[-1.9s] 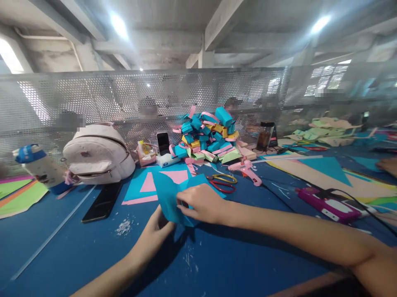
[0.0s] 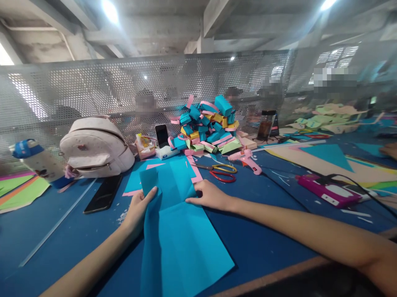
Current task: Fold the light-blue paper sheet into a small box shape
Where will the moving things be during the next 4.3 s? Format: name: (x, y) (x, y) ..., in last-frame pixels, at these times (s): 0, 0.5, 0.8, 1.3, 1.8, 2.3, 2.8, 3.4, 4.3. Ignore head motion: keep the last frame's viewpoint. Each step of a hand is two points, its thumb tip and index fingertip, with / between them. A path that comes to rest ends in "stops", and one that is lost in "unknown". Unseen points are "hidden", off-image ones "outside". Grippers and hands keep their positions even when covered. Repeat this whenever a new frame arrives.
light-blue paper sheet: (177, 221) (174, 220) (175, 221) (175, 223) (169, 221) (174, 220) (175, 222) stops
right hand: (186, 201)/(192, 201) (187, 193)/(192, 192) (186, 197)/(189, 195) (180, 201)/(179, 198) (187, 183)/(181, 172) (192, 199)/(200, 203) (183, 198)/(181, 198) (172, 198)/(171, 199) (169, 195)/(167, 196)

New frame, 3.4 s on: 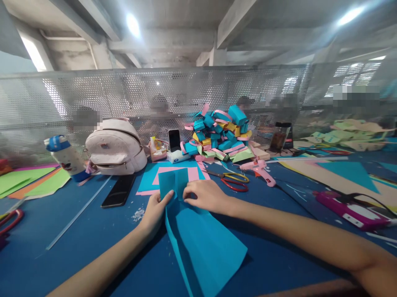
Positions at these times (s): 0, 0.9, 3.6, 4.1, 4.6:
light-blue paper sheet: (191, 224) (192, 224) (169, 212) (175, 210) (194, 206)
right hand: (187, 199)/(186, 201) (184, 196)/(182, 197) (208, 219)/(202, 220) (208, 226)/(207, 227) unknown

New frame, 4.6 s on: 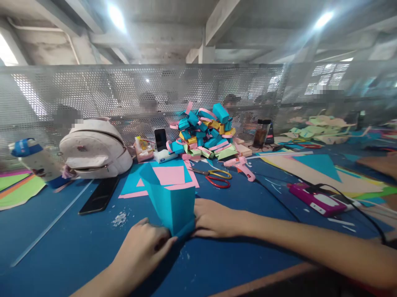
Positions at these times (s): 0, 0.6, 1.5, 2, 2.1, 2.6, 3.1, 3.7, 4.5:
light-blue paper sheet: (174, 208) (166, 205) (174, 206) (186, 200) (188, 199) (185, 200) (185, 198) (185, 209) (189, 208)
left hand: (177, 237)/(165, 253) (167, 241)/(163, 250) (171, 240)/(167, 248) (164, 211)/(162, 219) (164, 209)/(162, 216) (167, 255)/(183, 240) (163, 260)/(181, 233) (164, 258)/(180, 235) (175, 244)/(190, 225)

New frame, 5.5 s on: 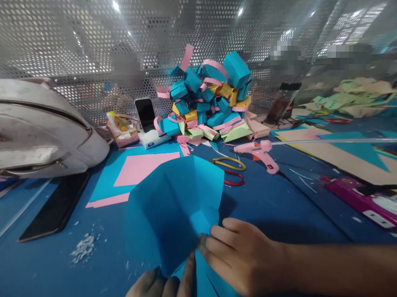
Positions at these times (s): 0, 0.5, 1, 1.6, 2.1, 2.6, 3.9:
right hand: (211, 255)/(207, 254) (212, 253)/(208, 255) (207, 266)/(207, 263) (188, 276)/(186, 272) (182, 283)/(185, 278) (166, 274)/(183, 273) (176, 268)/(187, 271)

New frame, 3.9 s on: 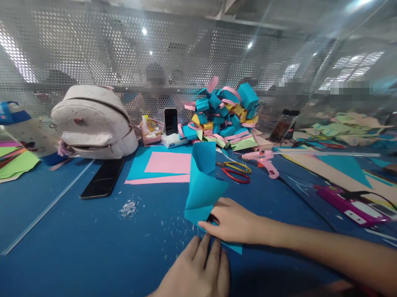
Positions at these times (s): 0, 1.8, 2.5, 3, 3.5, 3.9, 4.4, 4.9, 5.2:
light-blue paper sheet: (203, 194) (203, 192) (205, 190) (205, 183) (203, 172) (202, 170) (200, 173) (198, 174) (197, 157)
right hand: (202, 221)/(209, 225) (223, 214)/(223, 213) (222, 205)/(208, 196) (225, 194)/(212, 190) (216, 172)/(220, 176) (213, 172)/(228, 169) (218, 186)/(220, 180) (216, 194)/(223, 185) (216, 177)/(215, 176)

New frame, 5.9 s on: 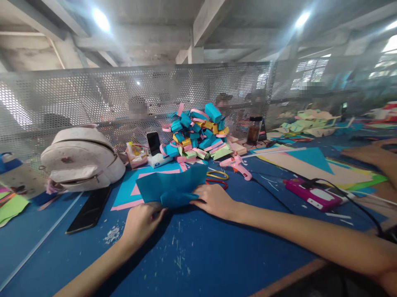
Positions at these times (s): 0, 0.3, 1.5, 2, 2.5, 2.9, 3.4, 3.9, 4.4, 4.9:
light-blue paper sheet: (174, 186) (173, 178) (170, 178) (173, 179) (172, 179) (173, 179) (172, 185) (172, 188) (172, 187) (174, 179)
left hand: (165, 207)/(162, 215) (163, 205)/(167, 205) (162, 190)/(153, 171) (167, 197)/(166, 185) (166, 196)/(168, 188) (166, 199)/(167, 192) (165, 194)/(150, 172) (164, 193)/(156, 202) (164, 192)/(156, 202) (162, 201)/(163, 201)
right hand: (191, 202)/(193, 200) (191, 199)/(192, 199) (186, 188)/(184, 166) (187, 190)/(184, 180) (187, 193)/(186, 188) (188, 193)/(186, 191) (188, 190)/(187, 180) (188, 192)/(187, 183) (187, 197)/(186, 185) (188, 194)/(185, 194)

